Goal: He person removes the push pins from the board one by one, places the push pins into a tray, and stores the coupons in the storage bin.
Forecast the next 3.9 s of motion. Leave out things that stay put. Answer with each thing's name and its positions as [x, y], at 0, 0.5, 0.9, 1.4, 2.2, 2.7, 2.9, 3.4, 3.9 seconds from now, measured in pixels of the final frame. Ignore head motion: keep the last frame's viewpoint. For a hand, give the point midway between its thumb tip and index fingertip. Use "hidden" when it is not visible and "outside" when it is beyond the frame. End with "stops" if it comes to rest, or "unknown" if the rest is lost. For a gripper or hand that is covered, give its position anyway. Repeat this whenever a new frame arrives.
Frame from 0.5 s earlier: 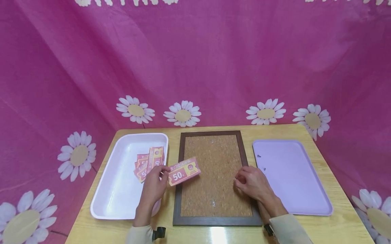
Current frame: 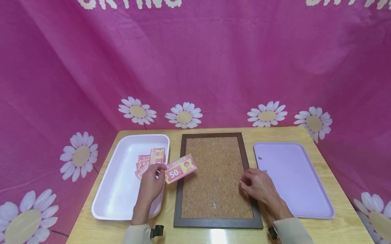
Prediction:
pink and yellow 50 coupon: [181, 169] [172, 166] [166, 163] [162, 161] [157, 157] stops
small silver push pin: [240, 181] [246, 181] [251, 182] hidden hidden hidden hidden hidden hidden
left hand: [168, 168] [160, 166] [155, 164] [152, 161] [146, 157] [144, 158] [143, 158] [142, 159] [147, 162]
right hand: [242, 179] [248, 179] [252, 180] [257, 180] [262, 181] [264, 182] [265, 182] [267, 181] [269, 181]

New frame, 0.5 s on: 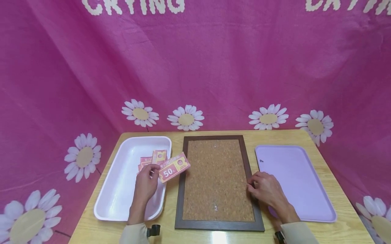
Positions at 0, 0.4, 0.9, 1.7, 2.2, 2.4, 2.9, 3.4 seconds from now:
pink and yellow 50 coupon: [173, 167] [167, 165] [164, 163] [159, 159] stops
left hand: [162, 167] [157, 165] [154, 163] [148, 158] [146, 159] [145, 160] [145, 160] [149, 164]
right hand: [249, 181] [254, 182] [259, 182] [263, 184] [266, 184] [266, 185] [268, 183] [271, 184]

